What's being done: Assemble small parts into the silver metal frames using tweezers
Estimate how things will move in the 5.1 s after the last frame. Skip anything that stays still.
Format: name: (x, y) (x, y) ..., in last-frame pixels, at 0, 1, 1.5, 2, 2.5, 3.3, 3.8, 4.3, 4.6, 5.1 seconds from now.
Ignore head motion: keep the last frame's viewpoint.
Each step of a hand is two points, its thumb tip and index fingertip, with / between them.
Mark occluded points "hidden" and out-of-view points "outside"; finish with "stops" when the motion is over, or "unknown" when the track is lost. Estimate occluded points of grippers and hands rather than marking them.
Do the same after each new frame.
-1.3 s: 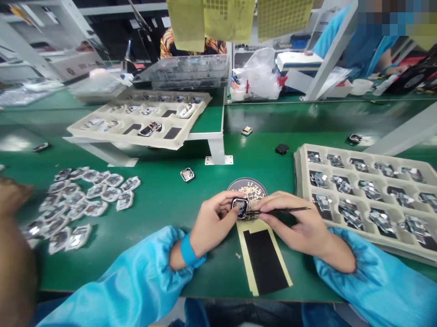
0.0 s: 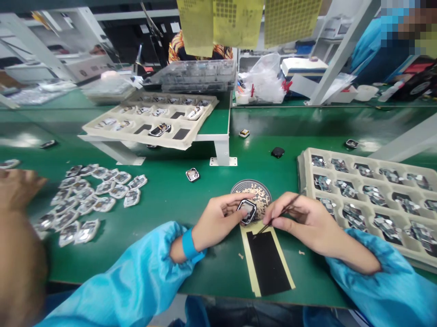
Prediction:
black tweezers: (279, 213) (288, 197) (290, 204) (287, 197) (415, 156) (331, 175) (332, 169) (270, 197) (266, 196) (266, 195)
silver metal watch frame: (247, 212) (250, 215) (250, 214) (247, 211) (241, 207) (239, 209) (235, 206) (240, 199) (246, 202) (246, 202)
small circuit board: hidden hidden hidden hidden hidden (322, 180) (309, 177) (251, 208) (250, 205) (247, 203)
left hand: (253, 212)/(256, 196) (258, 216)/(257, 198) (257, 216)/(256, 198) (250, 212)/(254, 198) (250, 206)/(246, 195) (251, 201)/(247, 199) (240, 192)/(244, 196) (239, 203)/(244, 188) (245, 210)/(249, 189) (247, 211)/(248, 188)
right hand: (273, 218)/(274, 216) (270, 203)/(274, 199) (269, 209)/(271, 203) (271, 200)/(275, 197) (372, 161)/(349, 169) (325, 183)/(327, 176) (315, 172)/(308, 173) (258, 203)/(258, 210) (254, 202)/(258, 211) (256, 200)/(258, 209)

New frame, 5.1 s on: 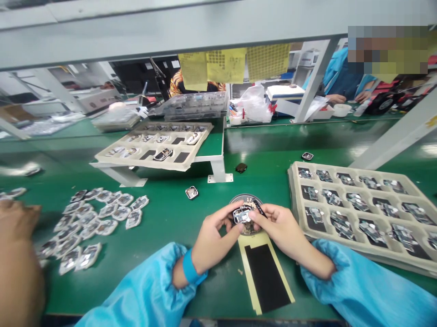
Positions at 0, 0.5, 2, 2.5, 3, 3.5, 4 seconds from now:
black tweezers: (259, 208) (259, 208) (253, 213) (259, 220) (250, 220) (258, 208) (262, 205)
silver metal watch frame: (242, 215) (242, 215) (242, 220) (238, 223) (231, 226) hidden hidden
left hand: (243, 224)/(243, 202) (243, 222)/(243, 203) (244, 221)/(246, 213) (241, 222)/(246, 214) (239, 223)/(245, 213) (196, 158)/(195, 155) (215, 153)/(211, 150)
right hand: (249, 213)/(253, 221) (249, 213)/(252, 221) (243, 220)/(241, 219) (248, 222)/(246, 220) (248, 224)/(241, 223) (253, 208)/(248, 206) (256, 207)/(254, 211)

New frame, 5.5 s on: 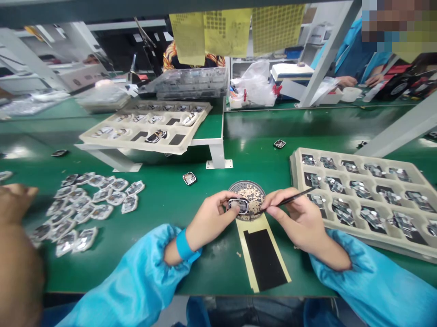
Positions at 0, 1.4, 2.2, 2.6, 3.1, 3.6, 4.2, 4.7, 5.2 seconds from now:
black tweezers: (287, 200) (279, 215) (280, 211) (279, 203) (284, 211) (283, 209) (277, 197) (380, 167) (337, 204)
silver metal watch frame: (238, 206) (242, 222) (241, 218) (240, 215) (250, 222) (249, 221) (249, 219) (251, 209) (242, 204)
left hand: (241, 207)/(243, 198) (245, 218)/(253, 211) (242, 221)/(251, 208) (244, 214)/(249, 202) (255, 229)/(260, 207) (252, 227)/(259, 205) (250, 224)/(258, 203) (251, 211)/(247, 197) (244, 206)/(238, 195)
right hand: (270, 209)/(274, 206) (263, 218)/(259, 218) (262, 220)/(260, 217) (269, 211)/(272, 209) (261, 221)/(260, 216) (259, 220)/(259, 215) (257, 206)/(261, 203) (350, 173)/(334, 172) (325, 207)/(322, 200)

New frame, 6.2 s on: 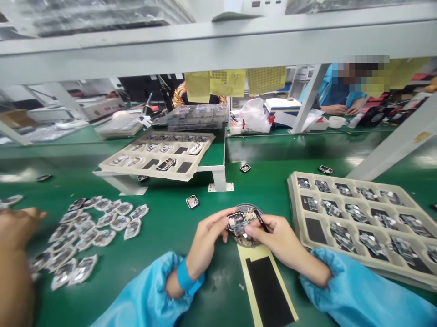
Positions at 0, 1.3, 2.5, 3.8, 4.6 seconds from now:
black tweezers: (260, 220) (260, 219) (257, 226) stops
silver metal watch frame: (236, 221) (241, 224) (243, 232) (239, 233) (239, 231)
left hand: (229, 215)/(236, 209) (243, 233)/(241, 212) (248, 235)/(248, 223) (239, 233)/(243, 229) (239, 231)/(242, 230)

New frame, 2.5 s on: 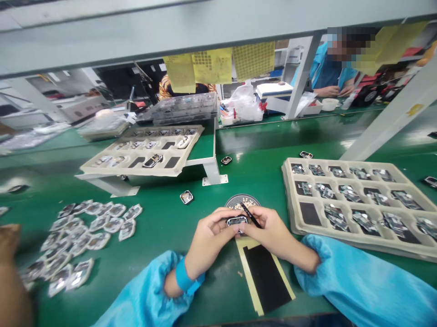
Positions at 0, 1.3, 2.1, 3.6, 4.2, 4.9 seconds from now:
silver metal watch frame: (237, 223) (233, 224) (233, 223) (231, 225) (231, 224) (228, 219)
left hand: (242, 225)/(241, 213) (233, 224)/(237, 219) (234, 222)/(237, 220) (233, 225)/(238, 222) (233, 225)/(239, 221) (228, 215)/(230, 217)
right hand: (237, 227)/(238, 221) (245, 225)/(237, 220) (245, 220)/(242, 221) (240, 226)/(238, 224) (243, 226)/(238, 224) (248, 212)/(245, 212)

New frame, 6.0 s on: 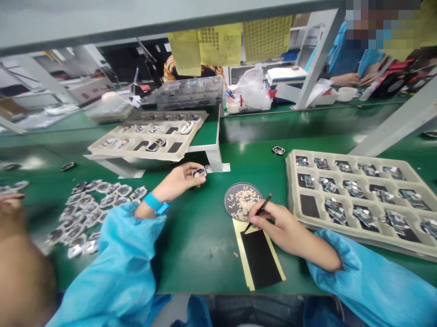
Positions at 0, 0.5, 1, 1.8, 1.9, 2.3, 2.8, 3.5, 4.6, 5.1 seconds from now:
black tweezers: (258, 213) (255, 212) (261, 218) (257, 221) (258, 220) (258, 219) (256, 212) (259, 220) (280, 179) (264, 188)
silver metal watch frame: (199, 174) (229, 230) (226, 234) (226, 235) (226, 234) (226, 234) (227, 233) (232, 237) (257, 206) (236, 196)
left hand: (207, 177)/(204, 168) (237, 228)/(241, 227) (232, 232)/(242, 229) (231, 232)/(241, 229) (231, 233)/(242, 229) (232, 234)/(242, 230) (231, 233)/(242, 229) (232, 233)/(236, 232) (247, 193)/(239, 188) (227, 191)/(233, 185)
right hand: (250, 216)/(249, 218) (249, 216)/(248, 219) (251, 225)/(246, 224) (248, 228)/(242, 226) (248, 228)/(243, 225) (248, 229)/(244, 225) (248, 220)/(246, 221) (258, 229)/(259, 238) (269, 189)/(269, 181) (248, 194)/(251, 201)

